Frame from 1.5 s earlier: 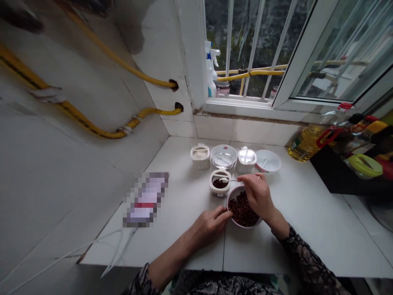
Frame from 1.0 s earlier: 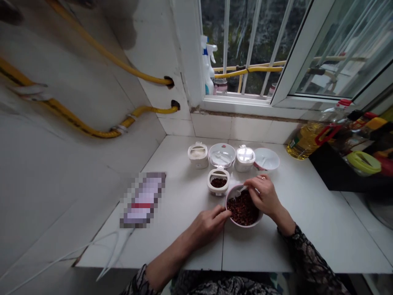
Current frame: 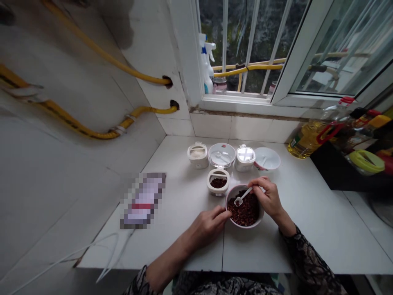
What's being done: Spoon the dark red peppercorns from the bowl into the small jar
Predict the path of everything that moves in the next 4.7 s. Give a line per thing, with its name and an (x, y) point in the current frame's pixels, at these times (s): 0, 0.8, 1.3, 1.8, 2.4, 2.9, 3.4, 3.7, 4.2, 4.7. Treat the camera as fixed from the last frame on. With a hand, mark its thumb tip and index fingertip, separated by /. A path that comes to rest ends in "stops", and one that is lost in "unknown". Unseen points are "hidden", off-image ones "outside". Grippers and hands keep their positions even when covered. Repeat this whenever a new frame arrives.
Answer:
small white plastic spoon: (244, 196) (233, 176) (244, 191) (239, 194) (240, 198) (242, 198) (244, 197) (245, 197) (236, 176) (243, 188)
right hand: (255, 185)/(248, 189) (246, 177)/(237, 175) (259, 187)/(252, 187) (250, 187)/(243, 191) (250, 189)/(245, 193) (255, 186)/(249, 190) (255, 187)/(249, 191) (256, 186)/(250, 190) (252, 174)/(246, 173) (253, 184)/(247, 187)

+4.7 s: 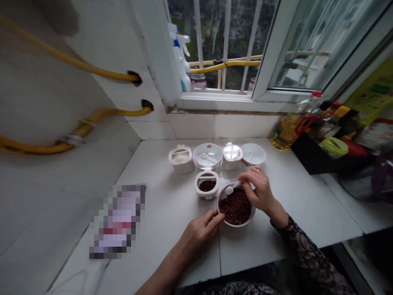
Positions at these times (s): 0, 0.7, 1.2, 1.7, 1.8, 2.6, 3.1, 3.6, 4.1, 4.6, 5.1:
small white plastic spoon: (234, 187) (229, 195) (229, 197) (232, 196) (234, 194) (232, 194) (230, 198) (234, 194) (232, 183) (227, 181) (231, 194)
right hand: (243, 180)/(238, 184) (236, 189)/(230, 192) (236, 188)/(231, 193) (242, 184)/(236, 189) (244, 183)/(238, 187) (242, 183)/(237, 187) (240, 186)/(233, 192) (244, 183)/(239, 188) (244, 175)/(240, 177) (242, 180)/(234, 182) (240, 183)/(234, 188)

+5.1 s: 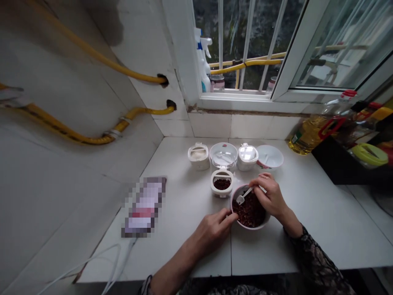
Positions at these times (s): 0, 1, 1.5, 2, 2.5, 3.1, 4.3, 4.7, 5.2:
small white plastic spoon: (245, 195) (248, 197) (248, 196) (230, 180) (245, 193) (248, 194) (240, 174) (250, 187) (246, 195)
right hand: (254, 186)/(249, 190) (258, 185)/(253, 190) (258, 184)/(254, 187) (248, 186)/(236, 185) (254, 186)/(249, 190) (258, 183)/(255, 187) (256, 174)/(250, 172) (265, 180)/(258, 182) (256, 184)/(250, 189)

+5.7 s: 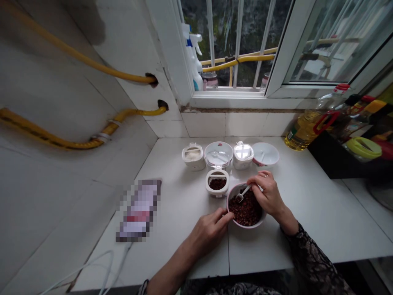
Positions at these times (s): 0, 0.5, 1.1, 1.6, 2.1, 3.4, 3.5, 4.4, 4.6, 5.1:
small white plastic spoon: (244, 193) (242, 192) (244, 191) (225, 182) (241, 193) (243, 196) (244, 194) (245, 188) (240, 193) (244, 192)
right hand: (253, 183)/(247, 187) (251, 184)/(245, 188) (256, 181)/(250, 184) (244, 187)/(230, 185) (249, 187)/(243, 191) (254, 184)/(248, 188) (255, 182)/(250, 186) (257, 181)/(251, 184) (249, 187)/(243, 191) (255, 182)/(250, 185)

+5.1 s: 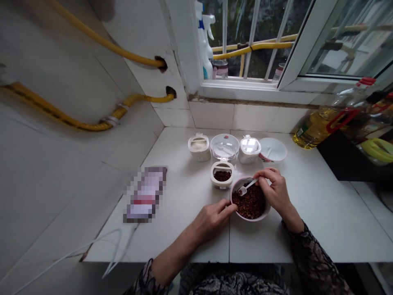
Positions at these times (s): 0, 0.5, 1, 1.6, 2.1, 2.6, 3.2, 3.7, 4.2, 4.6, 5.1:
small white plastic spoon: (248, 186) (250, 183) (234, 172) (247, 186) (249, 188) (232, 173) (244, 188) (247, 187) (246, 189) (249, 187) (246, 177)
right hand: (261, 178)/(255, 180) (261, 173)/(258, 175) (254, 178)/(242, 176) (256, 179)/(250, 182) (261, 177)/(256, 180) (250, 178)/(238, 176) (251, 182)/(245, 185) (258, 178)/(252, 183) (255, 179)/(250, 184) (261, 177)/(254, 181) (260, 170)/(255, 171)

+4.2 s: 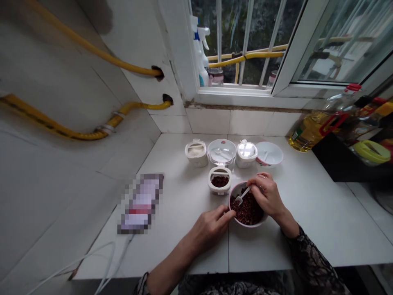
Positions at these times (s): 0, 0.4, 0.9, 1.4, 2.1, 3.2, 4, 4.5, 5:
small white plastic spoon: (244, 194) (247, 192) (244, 182) (243, 179) (245, 191) (243, 180) (245, 190) stops
right hand: (253, 184)/(248, 189) (258, 181)/(252, 185) (258, 174)/(253, 175) (260, 176)/(253, 175) (258, 181)/(251, 185) (257, 174)/(252, 174) (253, 185)/(247, 188) (258, 182)/(252, 186) (258, 183)/(251, 186)

